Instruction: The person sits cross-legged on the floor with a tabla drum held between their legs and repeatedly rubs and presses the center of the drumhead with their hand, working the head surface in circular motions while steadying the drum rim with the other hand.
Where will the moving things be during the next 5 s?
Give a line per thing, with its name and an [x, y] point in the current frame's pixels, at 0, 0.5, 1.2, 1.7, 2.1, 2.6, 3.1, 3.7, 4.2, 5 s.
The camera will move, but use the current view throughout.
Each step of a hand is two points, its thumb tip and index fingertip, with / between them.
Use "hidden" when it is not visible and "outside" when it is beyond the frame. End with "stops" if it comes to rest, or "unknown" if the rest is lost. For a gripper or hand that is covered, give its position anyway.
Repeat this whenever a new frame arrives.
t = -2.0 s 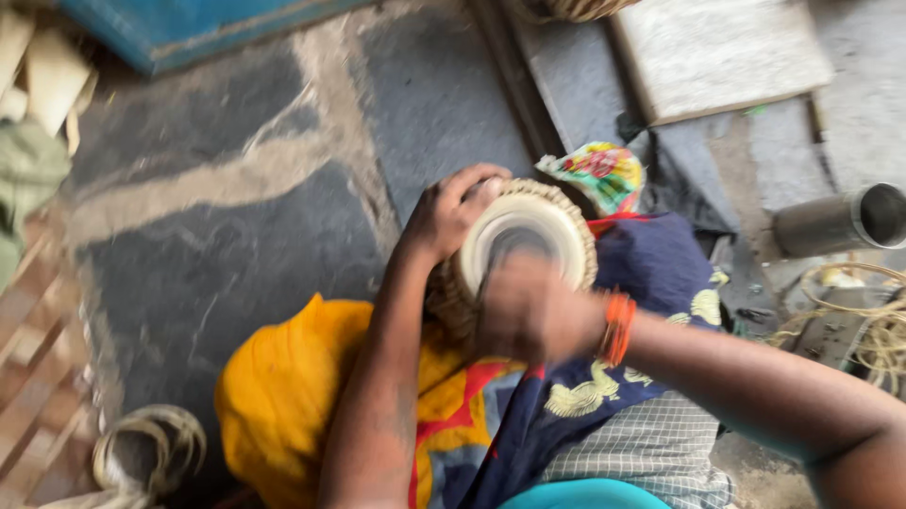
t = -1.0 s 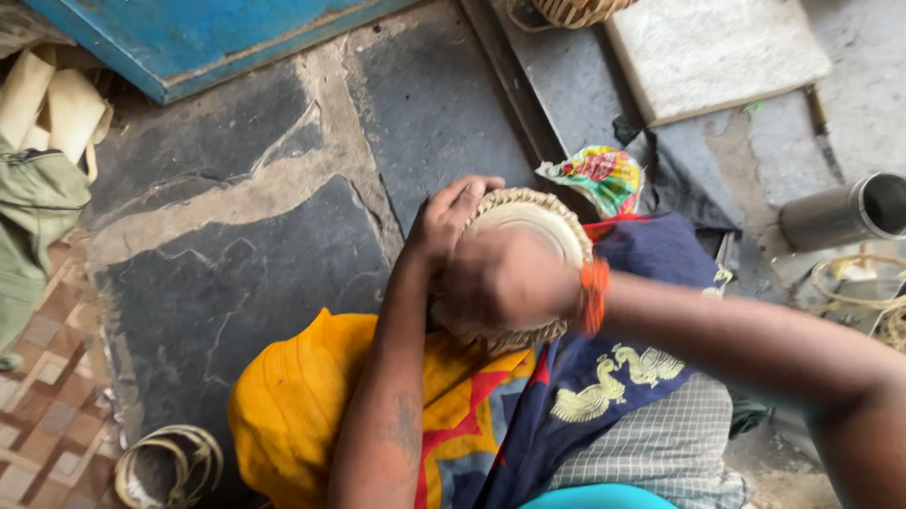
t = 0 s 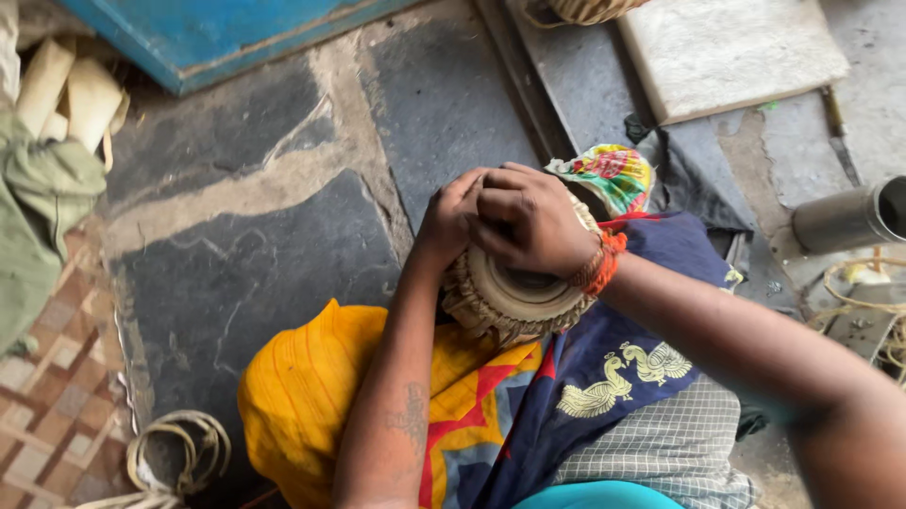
small tabla drum with braided rim: [521, 263] [524, 262] [523, 262] [529, 257] [523, 260] [520, 262] [522, 266] [520, 279] [517, 261] [475, 251]
left hand: [486, 178]/[500, 178] [490, 177]/[505, 179] [490, 178]/[505, 181] [491, 179]/[502, 179] [491, 179]/[496, 177] [487, 183]/[468, 188] [496, 194]/[492, 187] [505, 192]/[508, 184] [480, 192]/[484, 184] [475, 194]/[466, 197]
right hand: [476, 280]/[479, 262] [509, 284]/[515, 271] [522, 290]/[530, 274] [495, 299]/[517, 291] [494, 296]/[504, 286] [496, 281]/[506, 269] [508, 342]/[508, 327] [510, 302]/[502, 282] [487, 320]/[485, 304] [517, 245]/[527, 206]

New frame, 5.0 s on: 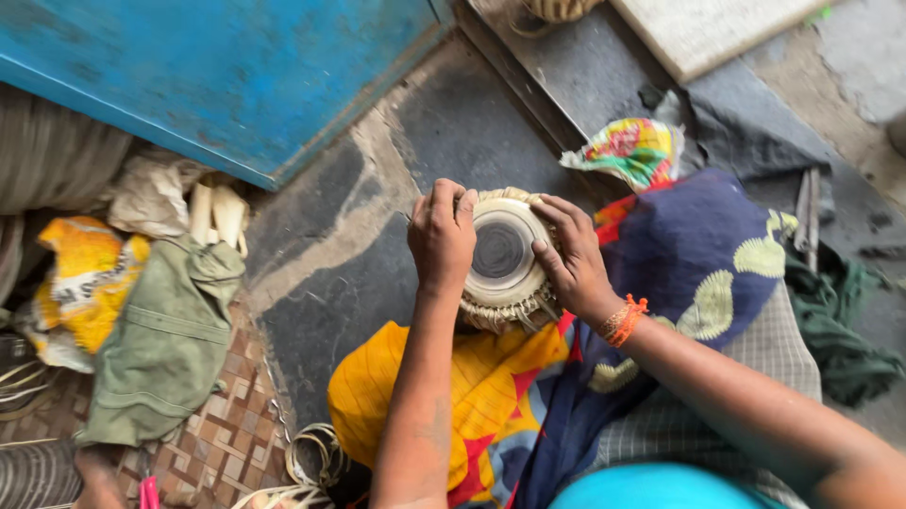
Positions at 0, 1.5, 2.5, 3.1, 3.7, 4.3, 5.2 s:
thin wooden matchstick: [408, 216] [479, 232] [446, 214] [478, 234] [483, 230] [479, 234] [454, 205]
left hand: [490, 208]/[482, 212] [519, 212]/[508, 204] [499, 200]/[492, 199] [503, 218]/[499, 215] [518, 223]/[516, 219] [510, 230]/[510, 224] [513, 208]/[514, 205]
right hand: [538, 243]/[540, 205] [548, 244]/[535, 207] [531, 316]/[541, 218] stops

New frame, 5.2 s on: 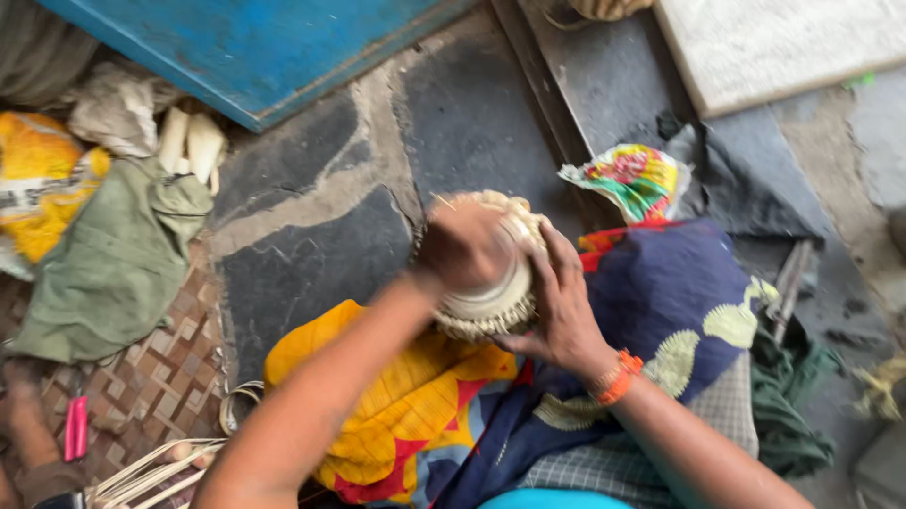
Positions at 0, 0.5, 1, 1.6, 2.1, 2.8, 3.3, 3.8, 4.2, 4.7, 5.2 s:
small tabla drum with braided rim: [481, 269] [483, 268] [485, 263] [485, 262] [483, 256] [483, 261] [488, 259] [488, 260] [479, 251] [482, 236] [485, 246]
thin wooden matchstick: [443, 201] [469, 208] [463, 214] [432, 171] [504, 222] [491, 189] [482, 178] [494, 206] [412, 168] hidden hidden
left hand: [504, 218]/[505, 215] [521, 214]/[522, 211] [517, 222]/[518, 217] [520, 186]/[520, 181] [529, 215]/[531, 210] [529, 204]/[531, 198] [525, 205]/[529, 196] [528, 210]/[530, 206] [501, 180]/[504, 179] unknown
right hand: [494, 336]/[530, 240] [498, 331]/[535, 238] [534, 311]/[520, 214] [500, 331]/[535, 223] [515, 328]/[536, 232] [515, 322]/[544, 228] [519, 322]/[549, 229] [541, 302]/[541, 208] [507, 325]/[527, 215] [516, 314]/[533, 221] [510, 317]/[541, 215]

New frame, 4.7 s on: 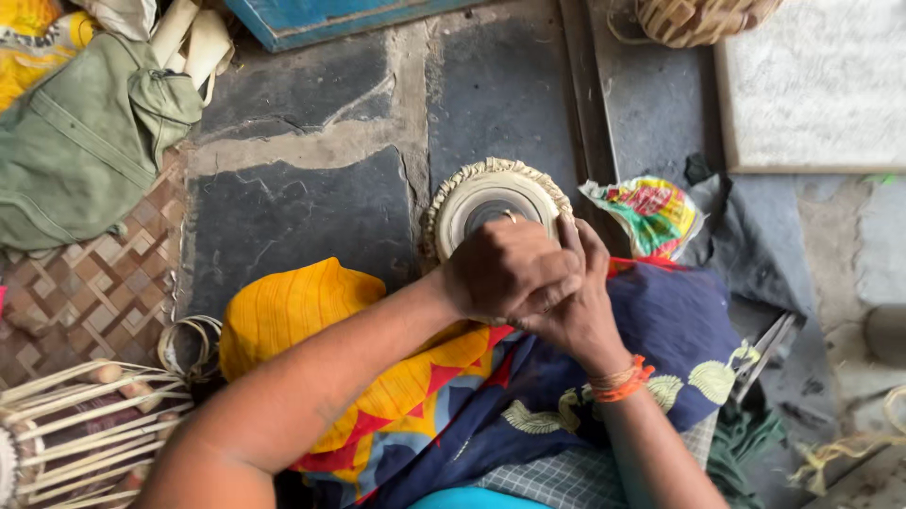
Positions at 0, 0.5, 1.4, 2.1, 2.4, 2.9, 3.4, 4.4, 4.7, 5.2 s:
small tabla drum with braided rim: [495, 229] [497, 240] [499, 240] [498, 242] [500, 239] [491, 233] [495, 242] [497, 248] [495, 242] [495, 254]
thin wooden matchstick: hidden hidden hidden hidden [443, 157] [506, 216] [459, 145] [489, 154] [514, 192] [504, 134]

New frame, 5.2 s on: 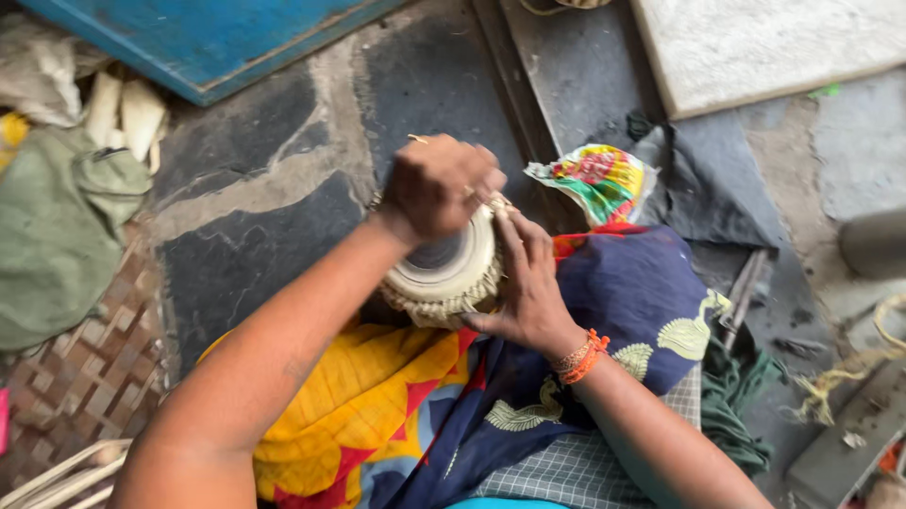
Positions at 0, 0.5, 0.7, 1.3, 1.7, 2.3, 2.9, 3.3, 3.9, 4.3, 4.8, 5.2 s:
thin wooden matchstick: [418, 139] [466, 210] [418, 143] [456, 204] [458, 214] [406, 155] [437, 184] [436, 182] [414, 189] [413, 201] [416, 229] [389, 222]
left hand: [500, 198]/[497, 193] [505, 222]/[502, 218] [495, 198]/[492, 194] [507, 226]/[504, 223] [504, 228]/[500, 225] [486, 196]/[481, 195] [494, 222]/[488, 221] [492, 216]/[488, 212] [487, 227]/[480, 218] [475, 234]/[466, 216] [468, 246]/[460, 231] [459, 247]/[446, 239]

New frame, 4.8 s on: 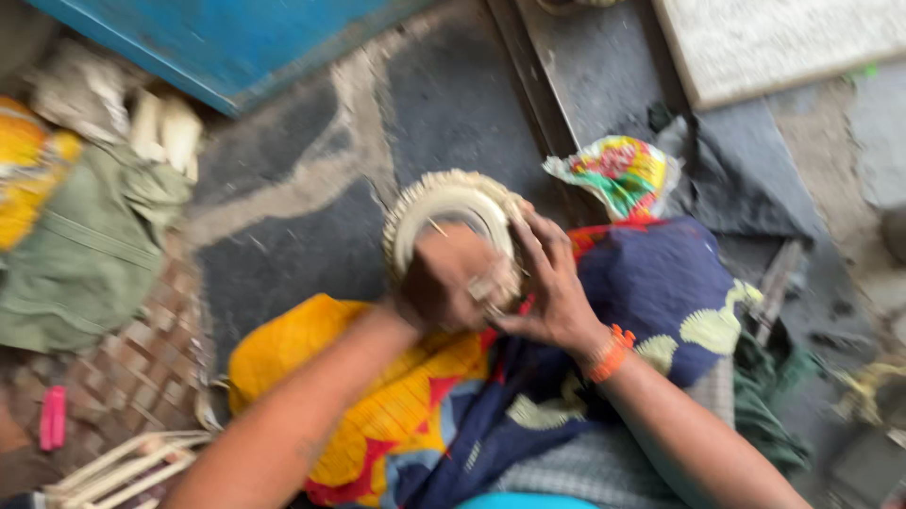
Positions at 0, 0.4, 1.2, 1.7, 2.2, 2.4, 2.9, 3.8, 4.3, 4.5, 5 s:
small tabla drum with braided rim: [453, 246] [457, 246] [455, 243] [466, 262] [487, 257] [483, 254] [498, 250] [496, 242] [517, 248] stops
thin wooden matchstick: [437, 228] [412, 221] [433, 217] [451, 220] [416, 177] [484, 221] [435, 171] hidden hidden hidden hidden
left hand: [489, 242]/[481, 228] [480, 243]/[467, 236] [496, 248]/[485, 245] [518, 255]/[506, 244] [509, 189]/[497, 198] [541, 215]/[523, 228] [530, 173]/[515, 184] [484, 157]/[491, 143] [489, 162]/[502, 151] stops
right hand: [488, 314]/[513, 214] [483, 315]/[513, 214] [486, 310]/[516, 212] [503, 339]/[520, 247] [556, 378]/[543, 309] outside outside [489, 234]/[507, 211] [490, 232]/[490, 210] [494, 255]/[503, 242] [481, 286]/[500, 272]

